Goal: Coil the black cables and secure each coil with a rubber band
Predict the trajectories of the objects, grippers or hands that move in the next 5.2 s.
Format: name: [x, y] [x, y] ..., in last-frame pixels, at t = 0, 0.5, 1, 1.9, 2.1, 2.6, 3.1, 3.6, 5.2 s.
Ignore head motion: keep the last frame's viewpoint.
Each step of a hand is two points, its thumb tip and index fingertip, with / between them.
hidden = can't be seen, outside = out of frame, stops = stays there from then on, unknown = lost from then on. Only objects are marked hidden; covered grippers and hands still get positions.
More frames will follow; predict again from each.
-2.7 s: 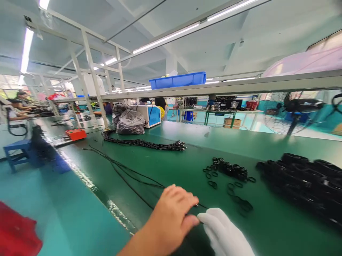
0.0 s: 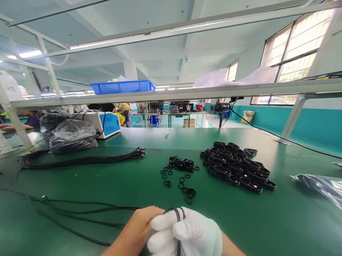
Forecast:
black cable: [179, 220] [176, 228] [179, 217] [169, 235] [174, 216] [171, 228] [170, 238] [175, 240] [176, 253]
left hand: [159, 213]/[167, 223] [163, 226]/[162, 229] [147, 214]/[153, 218] [158, 219]/[161, 227] [152, 217]/[157, 227] [166, 229]/[160, 232] [156, 210]/[166, 217] [170, 222]/[166, 219] [173, 247]/[183, 233]
right hand: [181, 233]/[160, 224] [172, 224]/[157, 224] [182, 208]/[171, 208] [169, 239]/[156, 236] [175, 202]/[166, 198] [161, 225]/[153, 220] [161, 229]/[152, 243] [173, 244]/outside unknown

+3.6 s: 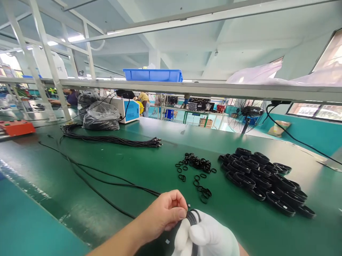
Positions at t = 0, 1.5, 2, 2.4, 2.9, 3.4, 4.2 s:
black cable: [193, 229] [198, 242] [187, 231] [185, 223] [184, 225] [181, 227] [184, 223]
left hand: [189, 211]/[183, 208] [195, 236]/[206, 225] [182, 213]/[198, 218] [177, 211]/[192, 218] [178, 211]/[181, 208] [170, 212]/[181, 214] [174, 204]/[179, 198]

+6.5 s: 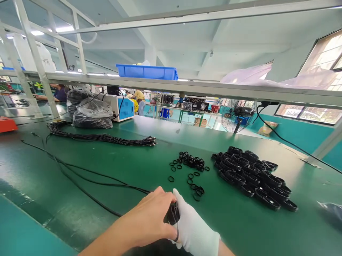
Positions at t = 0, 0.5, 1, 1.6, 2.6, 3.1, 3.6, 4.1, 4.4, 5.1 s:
black cable: [173, 215] [179, 202] [190, 205] [183, 215] [171, 209] [172, 205] [175, 211] [173, 211] [170, 211] [172, 202]
black rubber band: [177, 232] [171, 203] [179, 205] [180, 212] hidden hidden hidden hidden hidden hidden
left hand: [173, 234]/[177, 212] [167, 207]/[169, 217] [173, 207]/[177, 205] [172, 199]/[181, 189] [161, 199]/[172, 197] [163, 192]/[167, 194] [161, 187]/[164, 195] [164, 196]/[174, 194] [160, 196]/[170, 196] [172, 199]/[170, 208]
right hand: [164, 240]/[173, 188] [177, 224]/[171, 201] [192, 228]/[181, 201] [189, 225]/[162, 210] [167, 229]/[164, 203] [170, 217]/[165, 198] [181, 215]/[165, 201] [170, 225]/[161, 205] [169, 228]/[159, 204] [165, 223]/[168, 203]

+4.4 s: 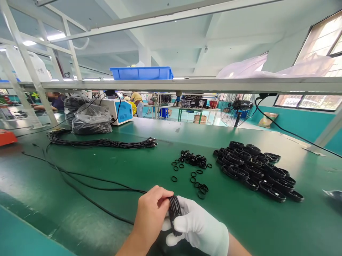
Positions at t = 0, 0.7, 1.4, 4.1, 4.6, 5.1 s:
black cable: [174, 212] [176, 202] [176, 204] [273, 153] hidden hidden
black cable: [96, 188] [96, 188] [96, 188] [96, 188] [95, 196] [108, 194]
left hand: [163, 198]/[174, 197] [176, 200]/[175, 208] [169, 209]/[174, 215] unknown
right hand: [174, 229]/[163, 206] [170, 225]/[171, 204] [172, 225]/[168, 203] [272, 154]/[270, 152] [172, 207]/[169, 206] unknown

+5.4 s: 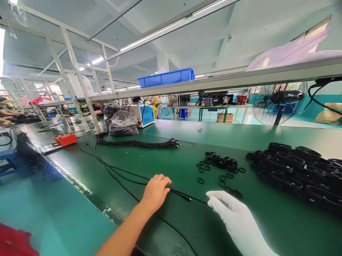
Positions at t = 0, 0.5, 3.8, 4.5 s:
black cable: [150, 184] [182, 182] [228, 216] [230, 204]
left hand: [167, 189]/[170, 189] [188, 189]/[194, 186] [205, 216]/[205, 224] unknown
right hand: [211, 197]/[208, 193] [212, 226]/[200, 232] [220, 206]/[205, 201] [221, 196]/[212, 191]

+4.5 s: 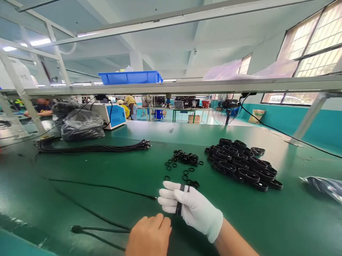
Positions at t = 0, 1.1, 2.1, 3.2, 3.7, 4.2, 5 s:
black cable: [181, 200] [177, 207] [180, 225] [188, 233] [179, 232] [173, 221] [171, 225]
right hand: [177, 194]/[172, 190] [167, 199]/[163, 194] [179, 225]/[164, 237] unknown

